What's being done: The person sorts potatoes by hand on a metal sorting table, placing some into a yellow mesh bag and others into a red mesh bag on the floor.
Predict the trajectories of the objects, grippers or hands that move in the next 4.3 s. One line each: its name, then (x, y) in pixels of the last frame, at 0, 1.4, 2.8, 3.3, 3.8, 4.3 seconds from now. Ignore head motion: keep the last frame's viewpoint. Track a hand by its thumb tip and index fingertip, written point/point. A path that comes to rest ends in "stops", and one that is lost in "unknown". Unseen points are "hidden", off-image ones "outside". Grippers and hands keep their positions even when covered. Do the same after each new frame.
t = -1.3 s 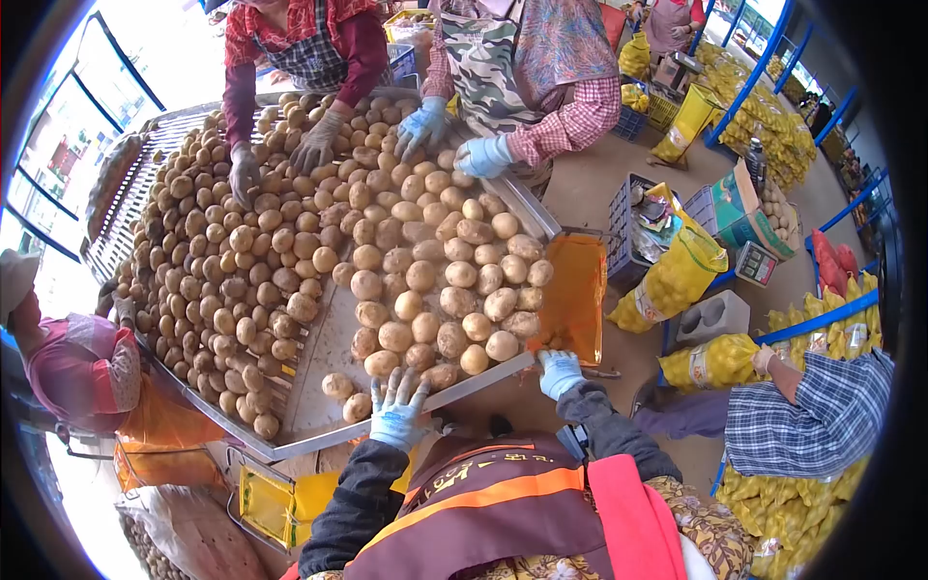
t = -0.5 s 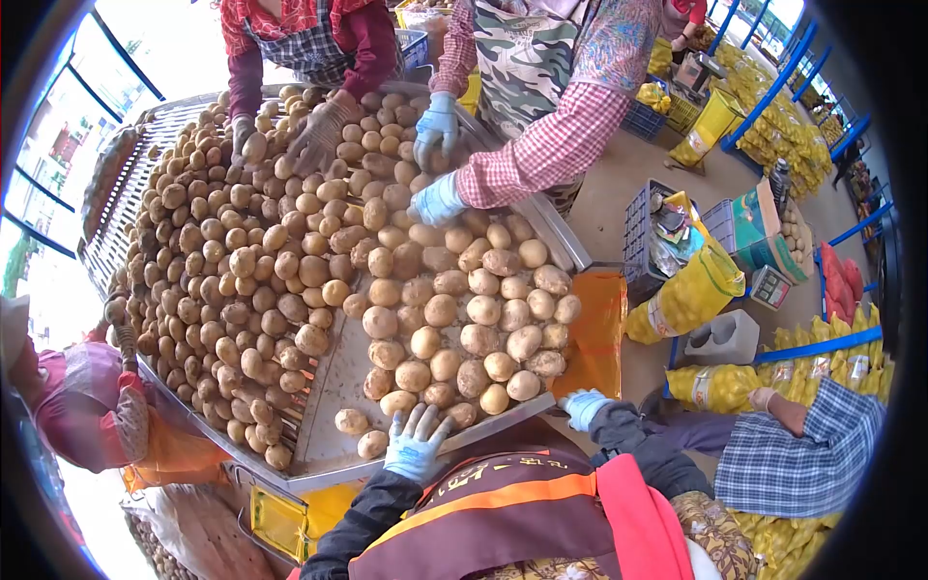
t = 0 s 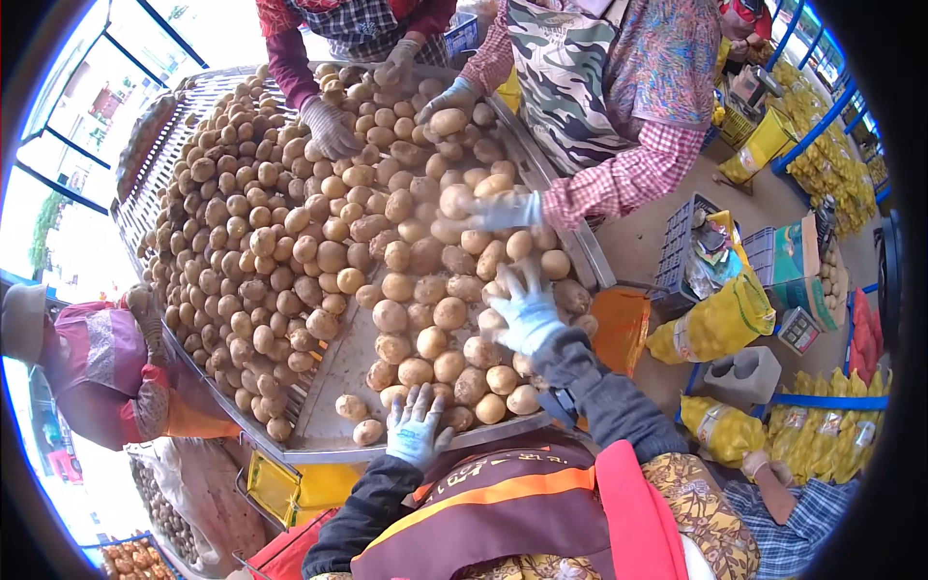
round brown potato: hidden (372, 385) (331, 397) (282, 492) hidden hidden
left hand: (450, 431)/(441, 396) (351, 361)/(375, 358) (293, 388)/(331, 368) (261, 497)/(269, 484) (251, 459)/(249, 454) (401, 349)/(407, 332)
right hand: (489, 334)/(489, 297) (450, 257)/(465, 223) (416, 350)/(407, 325) (419, 345)/(416, 329) (436, 371)/(426, 349) (481, 218)/(474, 205)

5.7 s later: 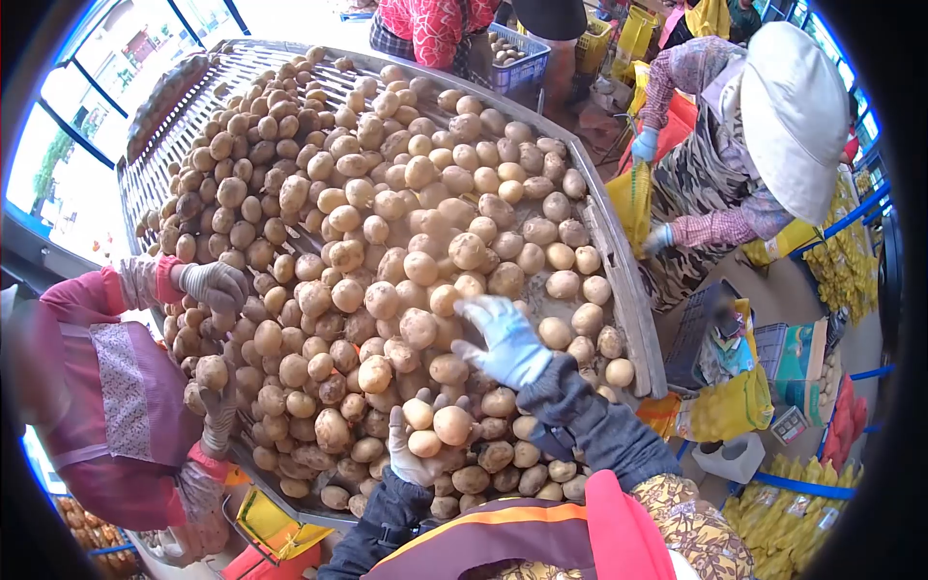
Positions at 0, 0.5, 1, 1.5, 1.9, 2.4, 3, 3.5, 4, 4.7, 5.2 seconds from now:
handful of potatoes: (436, 426) (463, 450) (467, 473) (445, 451) (424, 473) (410, 531) outside outside hidden hidden hidden
pair of potatoes: hidden hidden hidden hidden hidden (470, 471) (442, 519) (343, 552) outside hidden hidden
left hand: (390, 410)/(425, 392) (427, 417)/(466, 406) (443, 437)/(487, 435) (405, 428)/(455, 415) (382, 450)/(435, 439) (365, 520)/(410, 502) outside/(270, 576) outside outside (239, 561)/(233, 552) (363, 573)/(354, 561)
right hand: (453, 355)/(453, 318) (490, 386)/(504, 353) (501, 364)/(501, 348) (496, 344)/(502, 329) (491, 352)/(495, 338) (484, 446)/(452, 441) (421, 506)/(412, 503) (325, 544)/(332, 536) outside (323, 535)/(319, 524) (454, 554)/(461, 545)

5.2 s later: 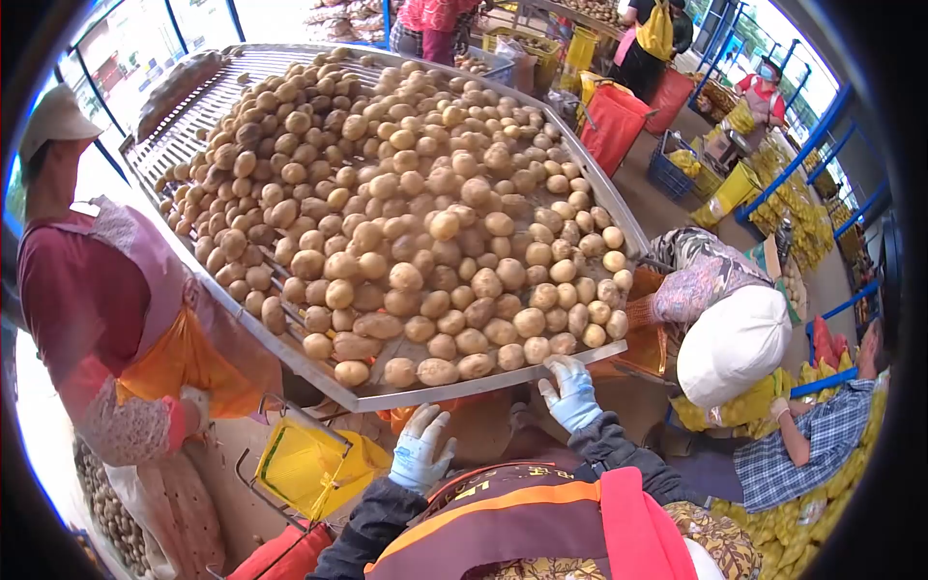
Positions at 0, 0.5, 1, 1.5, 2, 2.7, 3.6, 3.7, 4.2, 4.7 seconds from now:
round brown potato: hidden hidden hidden (518, 263) (491, 280) (501, 305) (466, 339) (486, 334) (506, 345) (315, 464)
round brown potato: hidden hidden hidden hidden hidden hidden (498, 270) (498, 283) (499, 308) (296, 448)
left hand: (451, 441)/(444, 413) (532, 337)/(526, 306) (531, 322)/(541, 292) (515, 321)/(518, 298) (513, 294)/(475, 262) (523, 324)/(491, 280) (442, 312)/(460, 313) (462, 301)/(473, 297) (504, 310)/(491, 294) (287, 451)/(298, 442)
right hand: (542, 384)/(547, 364) (596, 303)/(602, 273) (593, 290)/(593, 274) (518, 275)/(514, 249) (508, 264)/(504, 274) (497, 299)/(490, 291) (504, 250)/(487, 264) (504, 255)/(487, 272) (494, 295)/(489, 284) (517, 275)/(514, 264)

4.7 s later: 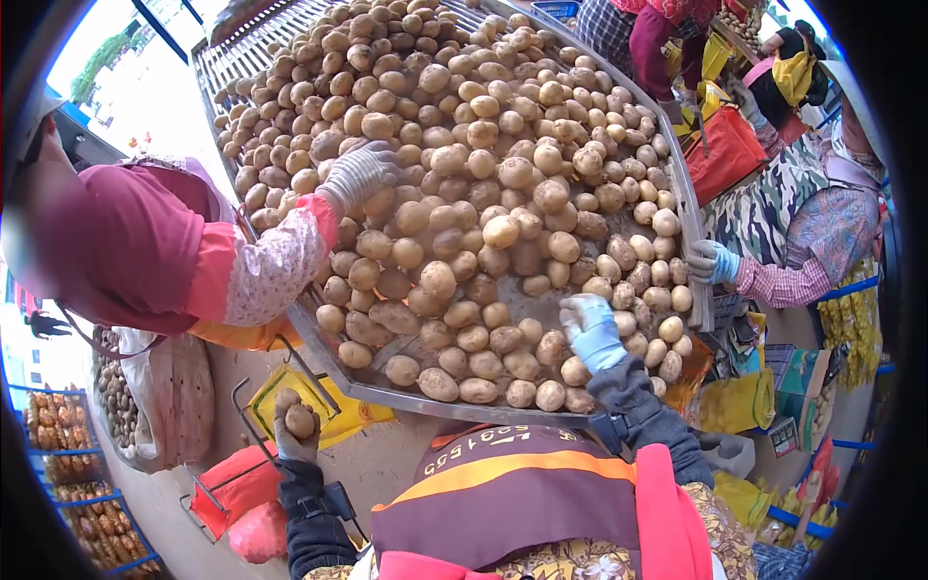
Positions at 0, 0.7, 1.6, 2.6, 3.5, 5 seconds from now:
handful of potatoes: hidden hidden (511, 332) (448, 358) (512, 367) (526, 377)
left hand: (277, 404)/(291, 396) (508, 327)/(512, 314) (493, 319)/(504, 306) (422, 333)/(464, 325) (495, 320)/(534, 338) (497, 323)/(555, 337)
right hand: (559, 319)/(561, 305) (533, 331)/(540, 316) (516, 323)/(526, 299) (440, 241)/(436, 214) (534, 325)/(528, 312) (545, 361)/(546, 328)

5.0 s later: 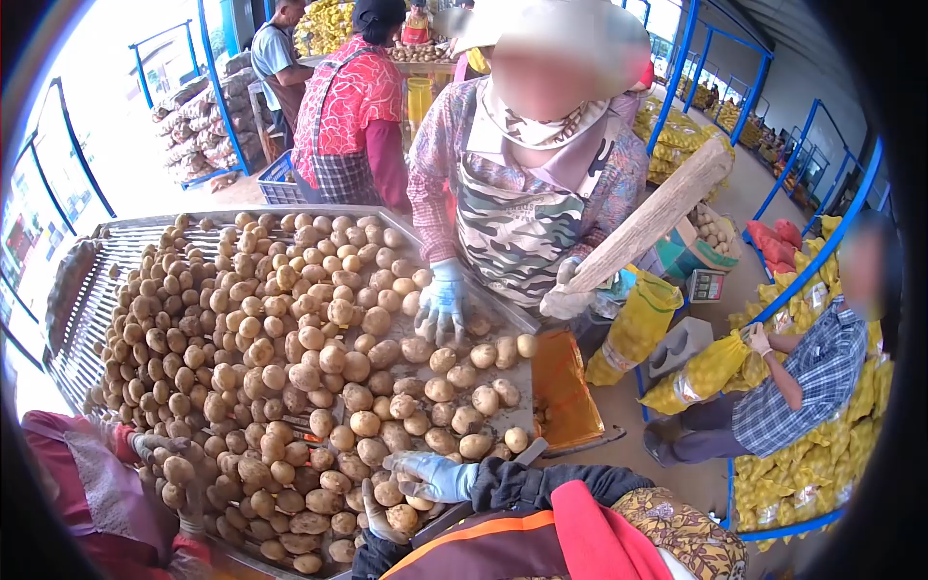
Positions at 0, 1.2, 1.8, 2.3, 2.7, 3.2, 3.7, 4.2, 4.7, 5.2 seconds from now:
handful of potatoes: (405, 502) outside outside hidden hidden hidden hidden hidden hidden hidden
left hand: (355, 484)/(397, 464) outside/(271, 571) outside unknown
right hand: (398, 487)/(385, 464) (362, 536)/(333, 518) (367, 549)/(346, 539) (365, 552)/(342, 543) (389, 519)/(363, 498) (488, 431)/(490, 408) (393, 417)/(391, 414) (405, 401)/(399, 397) (377, 360)/(376, 358) (406, 403)/(411, 376)

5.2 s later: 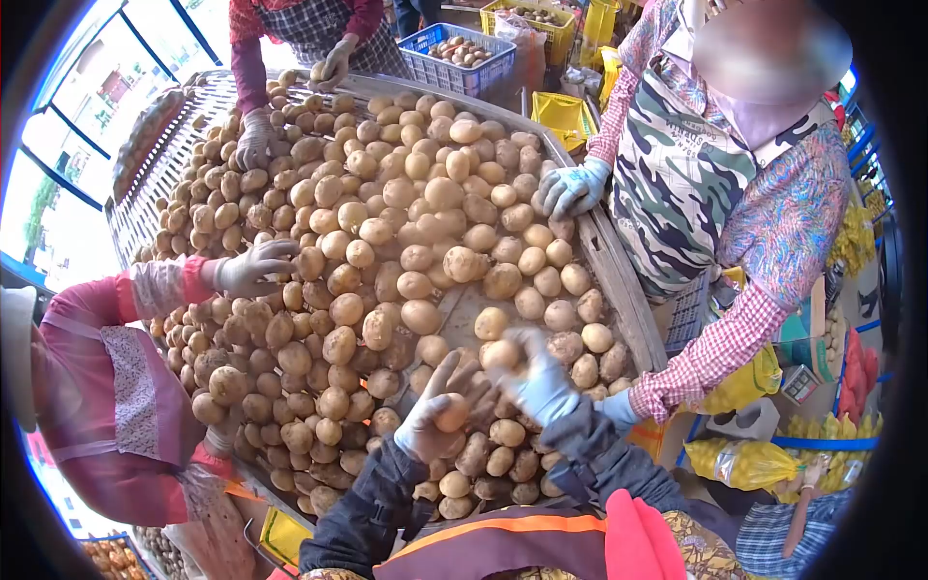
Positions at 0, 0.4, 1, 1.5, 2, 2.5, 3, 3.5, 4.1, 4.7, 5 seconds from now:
handful of potatoes: (451, 413) (406, 466) (361, 484) (362, 480) (309, 492) (288, 506) (290, 558) outside outside hidden hidden
pair of potatoes: hidden hidden hidden hidden (444, 350) (407, 367) (414, 400) (317, 540) outside outside hidden
left hand: (446, 398)/(460, 358) (364, 454)/(400, 430) (321, 457)/(364, 445) (311, 445)/(384, 450) (260, 463)/(313, 459) (240, 486)/(284, 475) (246, 555)/(272, 532) outside/(249, 579) outside outside outside
right hand: (485, 371)/(505, 337) (492, 282)/(510, 254) (429, 282)/(429, 262) (419, 400)/(417, 371) (425, 357)/(450, 331) (383, 379)/(398, 362) (399, 405)/(410, 385) (289, 512)/(292, 513) outside outside (319, 572)/(306, 551)

